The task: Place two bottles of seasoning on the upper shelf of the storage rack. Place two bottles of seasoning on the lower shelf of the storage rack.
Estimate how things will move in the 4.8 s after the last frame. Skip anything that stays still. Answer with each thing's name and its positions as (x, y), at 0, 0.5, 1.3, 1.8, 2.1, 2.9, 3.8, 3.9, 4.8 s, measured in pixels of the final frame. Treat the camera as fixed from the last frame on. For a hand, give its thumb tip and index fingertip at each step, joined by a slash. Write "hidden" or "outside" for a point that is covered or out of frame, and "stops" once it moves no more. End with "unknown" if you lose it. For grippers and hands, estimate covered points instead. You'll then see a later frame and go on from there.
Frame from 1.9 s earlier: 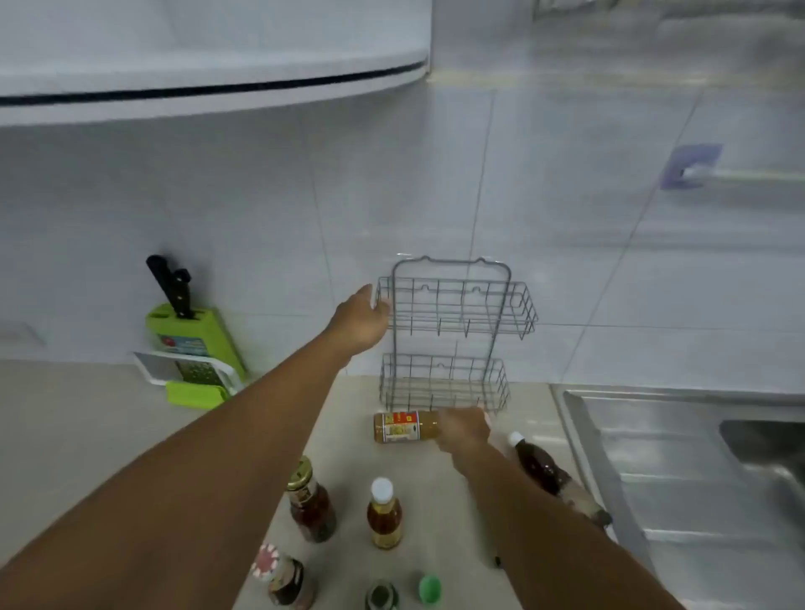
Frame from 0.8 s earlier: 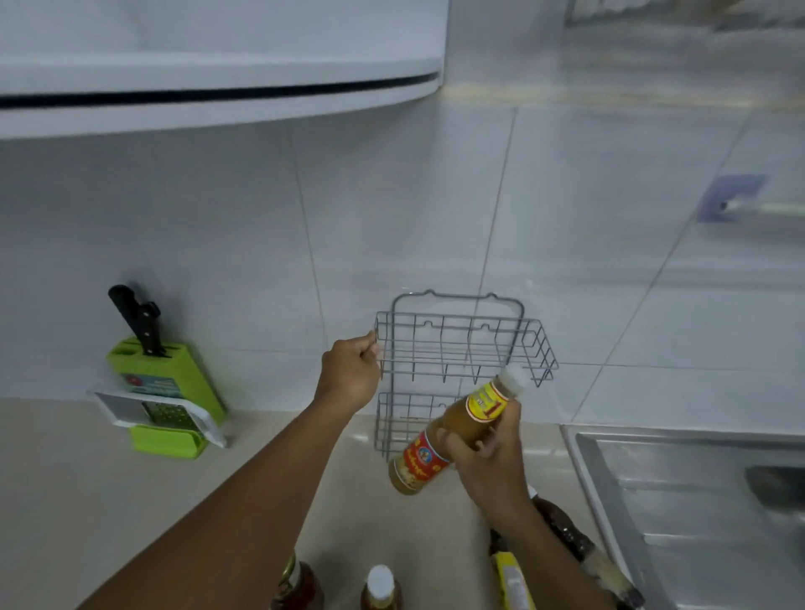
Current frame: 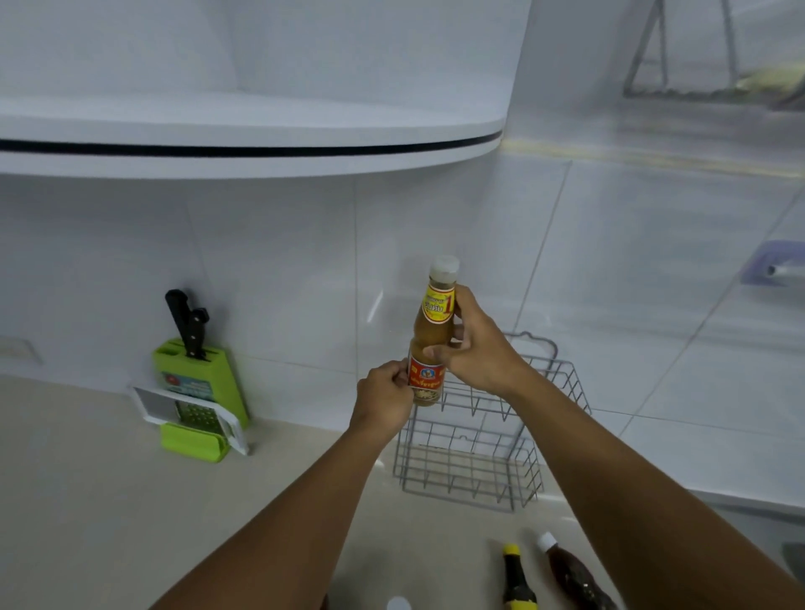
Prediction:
Maggi bottle with yellow cap: (518, 589) (518, 589) outside (573, 577) (575, 402) (495, 352) (467, 365) stops
dark brown sauce bottle with white cap: (579, 581) (579, 581) (597, 603) (636, 575) (652, 399) (526, 343) (506, 362) stops
left hand: (400, 370)/(415, 364) (401, 396)/(405, 400) outside/(512, 589) (582, 543)/(559, 519) (571, 375)/(553, 352) (521, 323)/(495, 319) (479, 337)/(492, 284) (475, 337)/(494, 285) (228, 569)/(272, 528)
right hand: (426, 352)/(433, 292) (426, 369)/(444, 309) outside/(588, 582) (604, 560)/(610, 530) (622, 394)/(632, 359) (517, 351)/(529, 319) (497, 379)/(509, 337) (496, 377)/(509, 338) (291, 600)/(286, 530)

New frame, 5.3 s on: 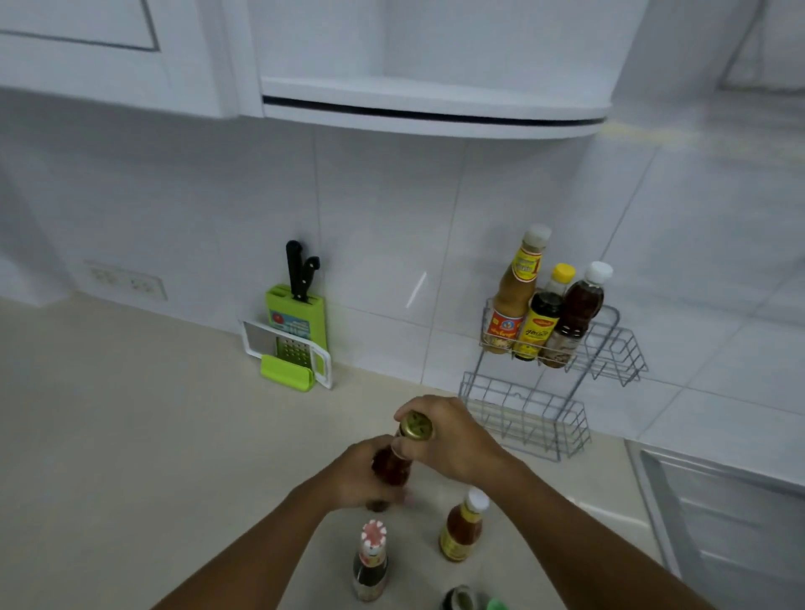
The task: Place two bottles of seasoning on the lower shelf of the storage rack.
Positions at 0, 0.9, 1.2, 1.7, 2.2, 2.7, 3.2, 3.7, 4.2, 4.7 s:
red sauce bottle with gold cap: (395, 460) (491, 341) (489, 362) (510, 346) (513, 381) (488, 384) stops
small chili sauce bottle with white cap and yellow label: (463, 527) (463, 527) (463, 527) (463, 527) (463, 527) (463, 527) (463, 527) (463, 527) (465, 526) (499, 434)
left hand: (407, 500)/(408, 460) (509, 363)/(493, 347) (527, 379)/(515, 367) (530, 374)/(521, 347) (451, 405)/(455, 377) (450, 405)/(459, 404) (457, 401)/(470, 403) (433, 406)/(442, 394) (440, 466)/(461, 449) (528, 481)/(528, 436)
right hand: (395, 442)/(396, 419) (556, 275)/(556, 299) (566, 267)/(545, 296) (549, 302)/(537, 323) (505, 401)/(518, 370) (484, 391)/(493, 373) (476, 382)/(491, 367) (497, 389)/(505, 366) (473, 518)/(467, 497) (538, 394)/(556, 401)

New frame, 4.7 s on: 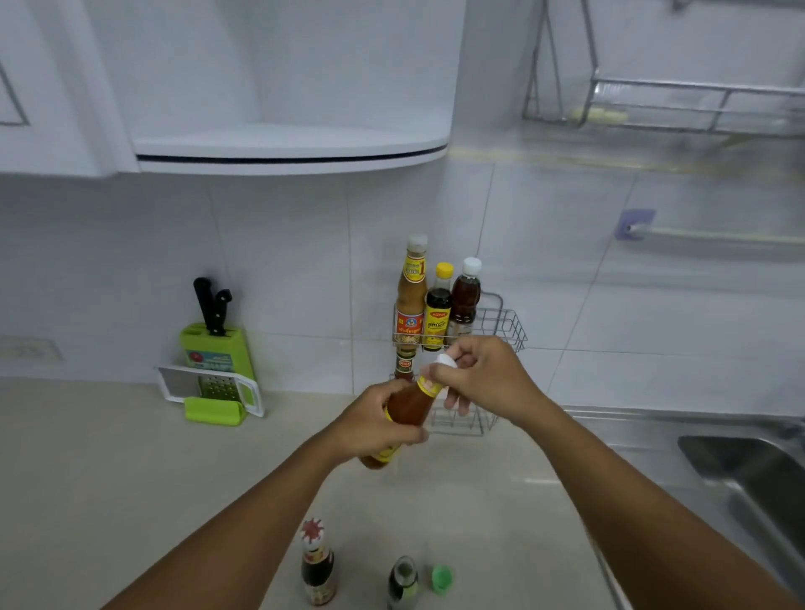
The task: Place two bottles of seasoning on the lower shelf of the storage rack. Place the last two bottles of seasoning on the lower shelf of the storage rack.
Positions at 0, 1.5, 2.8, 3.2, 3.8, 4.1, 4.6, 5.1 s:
small chili sauce bottle with white cap and yellow label: (406, 413) (459, 382) (427, 392) stops
small dark bottle with green label: (402, 584) (402, 584) (402, 584) (402, 584) (403, 584) (413, 578) (440, 503) (476, 485)
green bottle cap: (440, 579) (440, 579) (440, 579) (440, 579) (443, 587) (442, 553) (472, 483) (501, 438)
left hand: (431, 443)/(428, 409) (390, 398)/(383, 374) (389, 408)/(383, 394) (399, 424)/(417, 404) outside/(405, 573) (436, 594)/(425, 565) (446, 536)/(454, 519) (491, 467)/(491, 465)
right hand: (424, 369)/(441, 373) (457, 373)/(466, 366) (431, 398)/(434, 375) (464, 432)/(452, 418) (445, 598)/(433, 571) (445, 576)/(439, 541) (482, 491)/(456, 468) (490, 405)/(481, 432)

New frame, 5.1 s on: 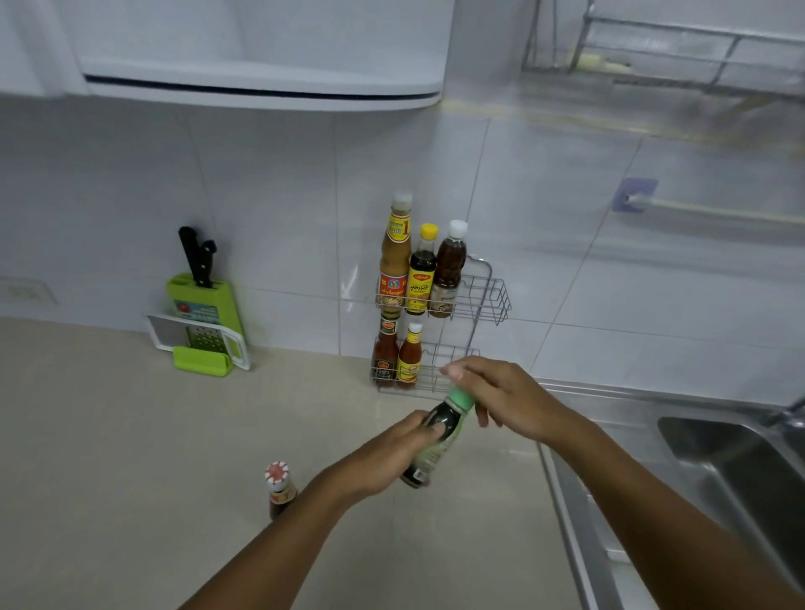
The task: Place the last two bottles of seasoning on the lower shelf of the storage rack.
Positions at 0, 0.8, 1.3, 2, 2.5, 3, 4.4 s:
small dark bottle with green label: (434, 441) (439, 458) (450, 375) (438, 358) (428, 364) stops
green bottle cap: (462, 399) (467, 363) (469, 349) (448, 343) (434, 347) stops
dark sauce bottle with red and white patterned cap: (282, 494) (282, 494) (282, 494) (282, 494) (282, 494) (282, 494) (338, 439)
left hand: (448, 425)/(452, 424) (472, 484)/(470, 461) (460, 406)/(444, 367) (385, 362)/(381, 358) (384, 369)/(377, 358) (358, 369)/(362, 354) (341, 476)/(350, 455)
right hand: (452, 365)/(445, 392) (456, 386)/(434, 391) (443, 354)/(455, 364) (434, 362)/(442, 349) (427, 373)/(432, 354) (435, 387)/(439, 364) (371, 362)/(365, 377)

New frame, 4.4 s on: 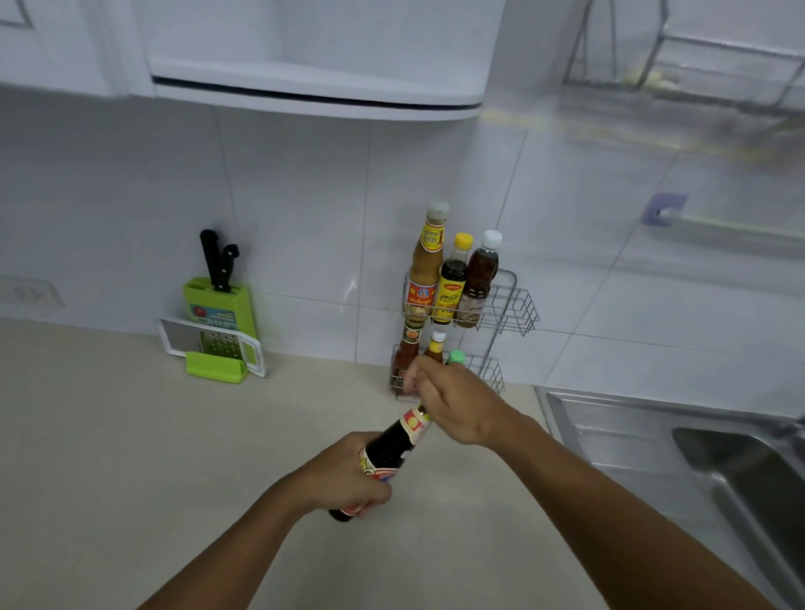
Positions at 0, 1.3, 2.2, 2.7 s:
dark sauce bottle with red and white patterned cap: (384, 454) (495, 389) (480, 363) (476, 365)
left hand: (385, 492)/(394, 471) (498, 423)/(477, 387) (400, 399)/(400, 365) (400, 397)/(395, 365)
right hand: (417, 375)/(409, 390) (500, 371)/(497, 379) (472, 362)/(481, 363) (470, 365)/(477, 366)

